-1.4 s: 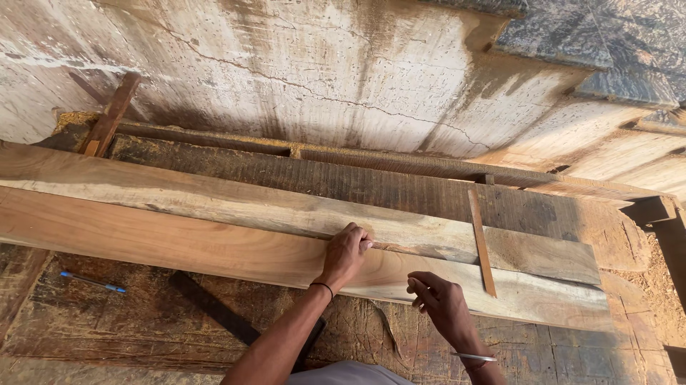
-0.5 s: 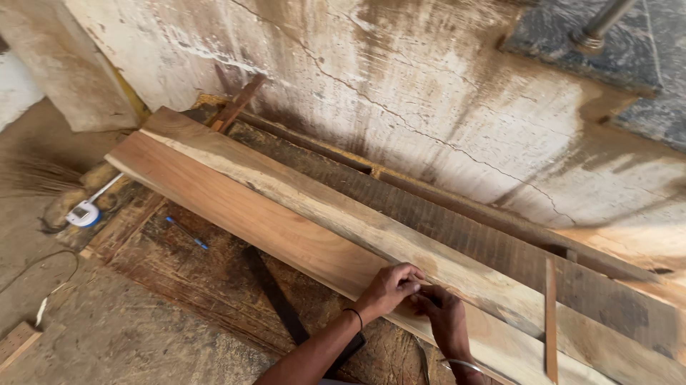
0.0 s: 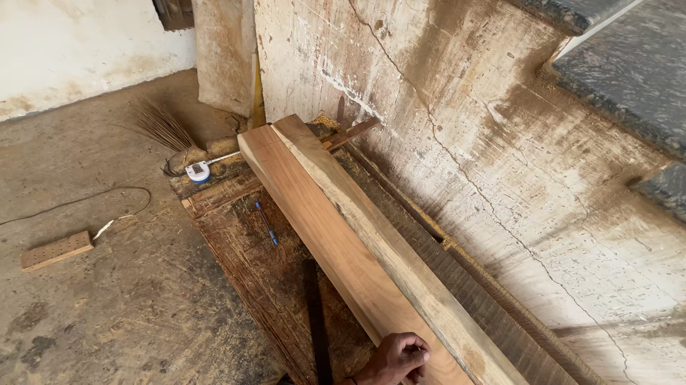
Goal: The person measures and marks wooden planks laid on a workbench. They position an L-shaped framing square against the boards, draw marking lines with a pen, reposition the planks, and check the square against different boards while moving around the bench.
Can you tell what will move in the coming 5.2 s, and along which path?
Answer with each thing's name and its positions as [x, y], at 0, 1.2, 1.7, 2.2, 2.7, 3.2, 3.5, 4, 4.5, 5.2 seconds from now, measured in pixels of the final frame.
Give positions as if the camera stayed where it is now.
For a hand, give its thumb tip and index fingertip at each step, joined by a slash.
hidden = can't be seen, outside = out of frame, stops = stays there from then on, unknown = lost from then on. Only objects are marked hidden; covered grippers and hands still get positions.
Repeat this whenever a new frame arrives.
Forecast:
black L-shaped framing square: [317, 326] [317, 326] [317, 326] [317, 326] [320, 303] [314, 314] [316, 320] [314, 321] [313, 331] [313, 331]

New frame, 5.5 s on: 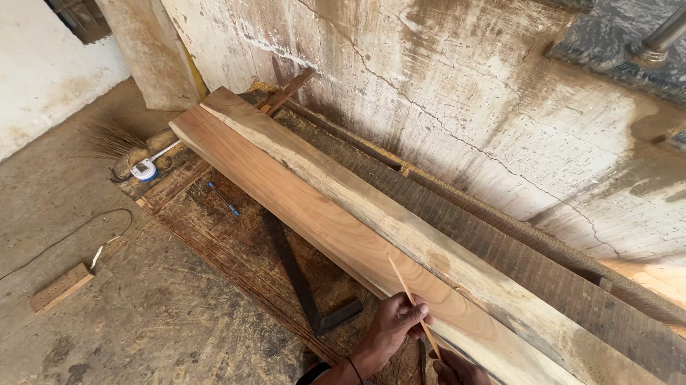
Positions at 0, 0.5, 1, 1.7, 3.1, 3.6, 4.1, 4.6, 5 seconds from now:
thin wooden strip: [413, 303] [422, 315] [426, 326] [429, 304] hidden hidden hidden hidden hidden
blue-capped pen: [224, 200] [224, 200] [224, 200] [224, 200] [224, 200] [224, 200] [230, 203] [446, 282] [531, 346]
left hand: [424, 307]/[426, 313] [429, 312]/[430, 320] [435, 329]/[440, 339] [441, 305]/[445, 307] [400, 269]/[395, 260] [248, 197]/[252, 195] [243, 204]/[241, 209] [418, 309]/[413, 300] [348, 338]/[349, 314]
right hand: [432, 356]/[432, 349] [429, 357]/[426, 350] outside [471, 366]/[458, 356] [482, 319]/[495, 302] unknown

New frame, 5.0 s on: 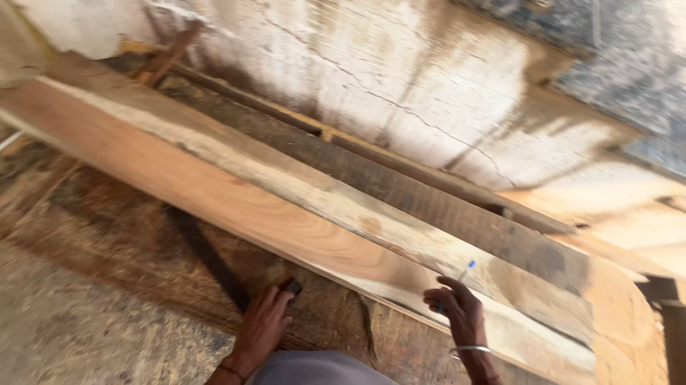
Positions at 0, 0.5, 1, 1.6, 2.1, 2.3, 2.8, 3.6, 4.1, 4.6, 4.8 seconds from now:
black L-shaped framing square: [220, 273] [214, 267] [130, 226] [227, 176] [229, 168] [231, 167] [221, 198] [258, 243] [255, 244] [254, 236] [264, 225]
blue-capped pen: [458, 284] [415, 318] [522, 347] [428, 274] [421, 275] [422, 281] [415, 305] [453, 339] [442, 349] [439, 361] [444, 351]
reddish wooden plank: [295, 232] [295, 232] [295, 232] [295, 232] [305, 230] [301, 240] [290, 265] [320, 296] [316, 305] [301, 308] [309, 301]
left hand: [292, 319]/[290, 294] [276, 305]/[268, 281] [263, 240]/[238, 225] [303, 223]/[287, 196] [309, 213]/[294, 190] [306, 218]/[292, 194] [291, 248]/[272, 231] [315, 329]/[308, 285] [293, 328]/[315, 268] [285, 337]/[309, 275] [290, 331]/[315, 269]
right hand: [442, 289]/[437, 280] [412, 324]/[404, 315] [503, 331]/[495, 325] [415, 280]/[425, 260] [400, 310]/[422, 252] [401, 315]/[421, 260] [398, 339]/[415, 279] [433, 384]/[458, 322] outside/[447, 329] outside/[448, 341] outside/[449, 332]

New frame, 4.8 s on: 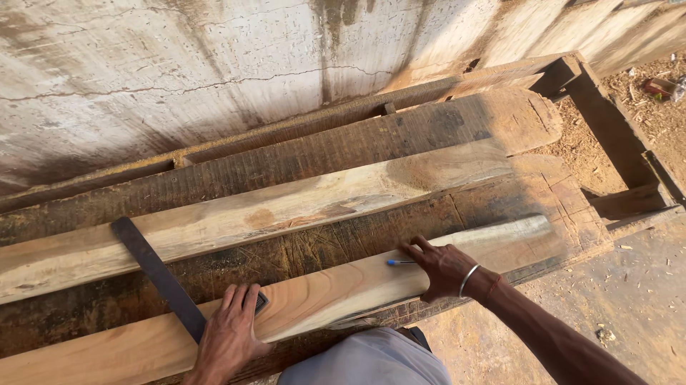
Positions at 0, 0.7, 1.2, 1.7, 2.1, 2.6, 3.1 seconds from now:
black L-shaped framing square: [169, 289] [167, 277] [200, 255] [415, 280] [476, 289] [512, 267] [522, 263]
blue-capped pen: [406, 262] [405, 248] [406, 241] [449, 268] [518, 284] [511, 259] [521, 271]
reddish wooden plank: [268, 312] [270, 298] [287, 261] [291, 272] stops
left hand: [268, 349]/[254, 283] [267, 321]/[244, 291] [271, 289]/[260, 274] [341, 192]/[366, 203] [428, 200]/[432, 210] [481, 215]/[464, 206] [492, 227]/[491, 196]
right hand: [428, 301]/[401, 243] [415, 277]/[400, 245] [400, 249]/[401, 239] [445, 271]/[443, 249] [501, 279]/[494, 283] [508, 260]/[509, 279] [516, 271]/[517, 275]

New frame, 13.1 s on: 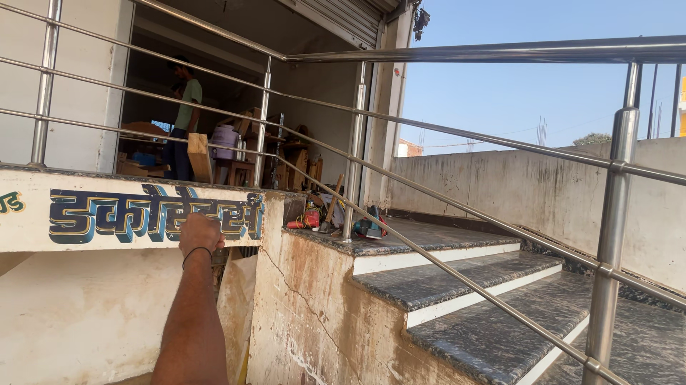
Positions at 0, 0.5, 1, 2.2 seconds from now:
left hand: [215, 221]/[220, 223] [244, 224]/[245, 227] outside unknown

